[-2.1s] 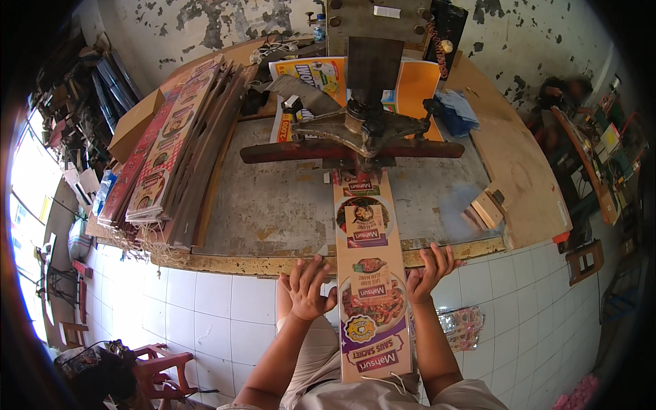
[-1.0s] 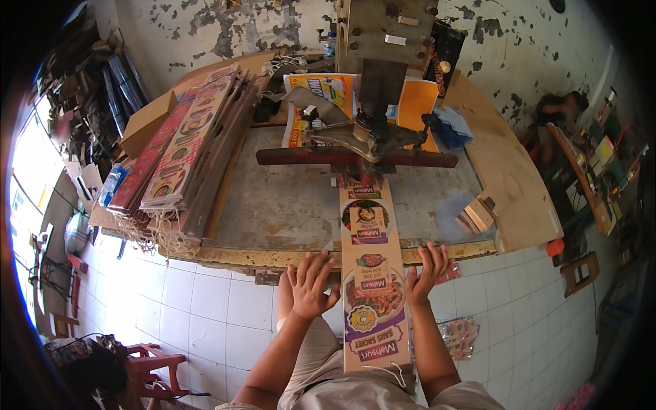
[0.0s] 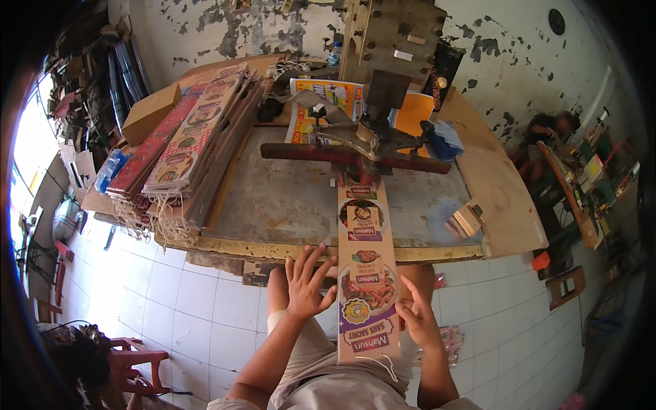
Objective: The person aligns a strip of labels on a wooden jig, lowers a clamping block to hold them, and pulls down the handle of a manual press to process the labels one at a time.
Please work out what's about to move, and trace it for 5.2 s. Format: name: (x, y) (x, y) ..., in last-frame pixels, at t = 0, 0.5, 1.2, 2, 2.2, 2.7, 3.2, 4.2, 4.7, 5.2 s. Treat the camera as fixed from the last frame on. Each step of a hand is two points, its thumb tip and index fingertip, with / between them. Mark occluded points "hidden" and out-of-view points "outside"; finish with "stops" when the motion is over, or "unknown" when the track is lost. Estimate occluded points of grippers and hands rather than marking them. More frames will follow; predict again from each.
printed Mahsuri label strip: (366, 264) (366, 250) (363, 233) (364, 240) stops
left hand: (337, 284)/(332, 258) (332, 277)/(331, 252) (342, 273)/(340, 241) (338, 266)/(342, 233) (339, 266)/(341, 233) unknown
right hand: (396, 306)/(404, 277) (394, 289)/(400, 267) (390, 250)/(395, 232) (382, 246)/(386, 226) stops

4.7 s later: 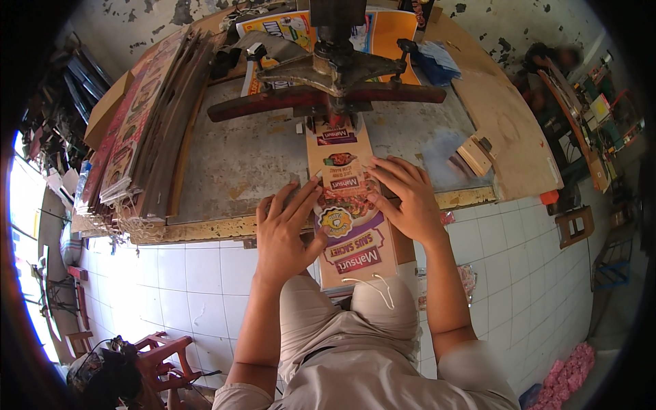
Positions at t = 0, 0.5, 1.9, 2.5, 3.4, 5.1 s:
small wooden jig block: (474, 156) (474, 156) (474, 156) (474, 156) (474, 156) (353, 190)
left hand: (321, 229)/(316, 190) (321, 229)/(316, 190) outside (274, 236)/(252, 214) (274, 236)/(254, 215) (276, 237)/(258, 217)
right hand: (369, 199)/(372, 170) (374, 196)/(375, 170) (394, 209)/(392, 183) (450, 178)/(450, 165) (366, 159)/(362, 152) (354, 201)/(349, 142)

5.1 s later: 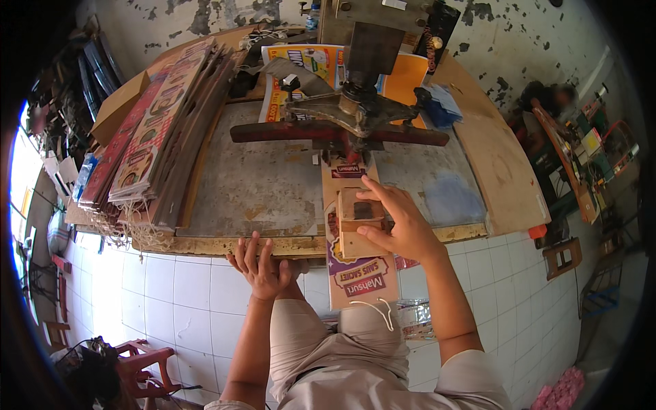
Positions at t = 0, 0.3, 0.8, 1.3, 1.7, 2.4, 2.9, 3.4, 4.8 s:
small wooden jig block: (361, 221) (361, 220) (362, 221) (360, 222) (360, 222) (361, 221) (356, 204) (347, 173) (349, 176)
left hand: (281, 260)/(266, 240) (281, 259)/(266, 239) (280, 259)/(266, 238) (280, 258)/(266, 239) (280, 259)/(264, 239) (325, 260)/(325, 236) stops
right hand: (363, 231)/(364, 178) (362, 232)/(365, 178) (360, 233)/(367, 175) (365, 233)/(384, 176) (365, 232)/(380, 183) (368, 261)/(369, 239) (368, 240)/(366, 219) (358, 197)/(357, 178) (385, 183)/(387, 171)

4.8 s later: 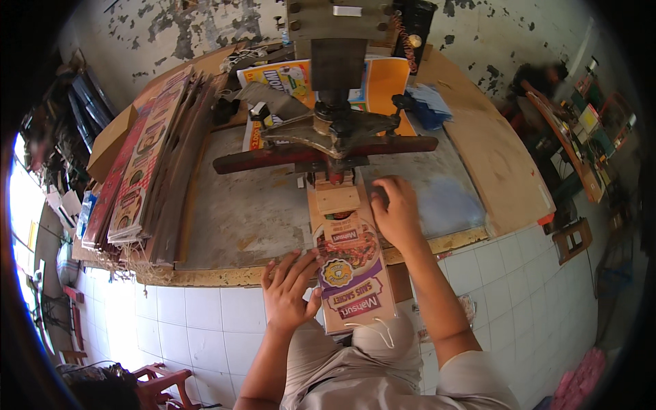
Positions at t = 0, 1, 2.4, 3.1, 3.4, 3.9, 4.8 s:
small wooden jig block: (336, 195) (333, 195) (339, 211) (452, 194) stops
left hand: (318, 284)/(317, 261) (316, 283)/(313, 262) (274, 301)/(250, 293) (296, 337)/(273, 345) (290, 347)/(274, 342) outside outside
right hand: (374, 197)/(374, 185) (361, 203)/(361, 187) (357, 243)/(357, 223) (454, 218)/(462, 206) (436, 243)/(449, 225) (425, 257)/(443, 237) (426, 256)/(444, 235)

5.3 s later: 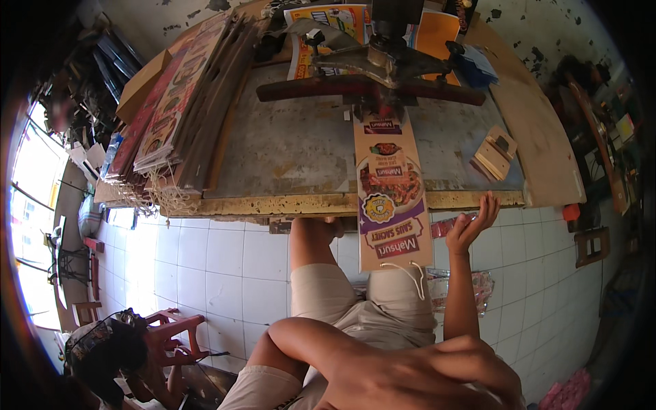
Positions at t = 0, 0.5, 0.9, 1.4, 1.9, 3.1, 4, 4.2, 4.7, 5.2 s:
left hand: outside (311, 241)/(303, 217) (318, 226)/(295, 209) (320, 225)/(296, 212) (320, 225)/(297, 212) (321, 225)/(298, 211) (319, 224)/(308, 205) (309, 204)/(302, 189) (338, 93)/(335, 85) (350, 69)/(345, 66)
right hand: (463, 213)/(483, 196) (460, 218)/(482, 201) (459, 218)/(481, 203) (458, 219)/(483, 203) (458, 218)/(483, 203) (459, 218)/(483, 201) (395, 272)/(406, 233) stops

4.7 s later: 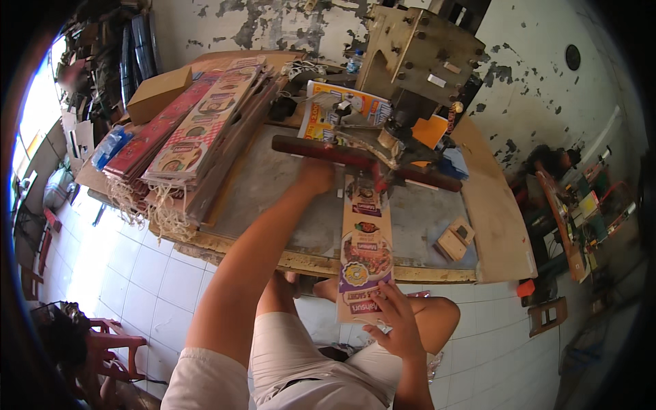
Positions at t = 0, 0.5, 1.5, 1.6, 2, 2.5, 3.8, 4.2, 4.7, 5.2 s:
printed Mahsuri label strip: (366, 245) (366, 249) (373, 235) (376, 236) (380, 231) (375, 222) (357, 216) (359, 217) (359, 225) (361, 225)
left hand: (331, 168)/(329, 159) (345, 148)/(340, 144) (353, 136)/(355, 134) (356, 133)/(358, 132) (363, 129)/(366, 126) (363, 130)/(367, 127) (331, 161)/(332, 150) (327, 228)/(325, 201) (341, 264)/(341, 229) (343, 268)/(341, 233)
right hand: (362, 327)/(373, 295) (361, 331)/(373, 300) (370, 310)/(380, 284) (372, 310)/(381, 283) (373, 299)/(381, 274) (370, 288)/(379, 260) (363, 278)/(369, 251) (367, 274)/(372, 249) (369, 279)/(371, 252) (369, 279)/(372, 255)

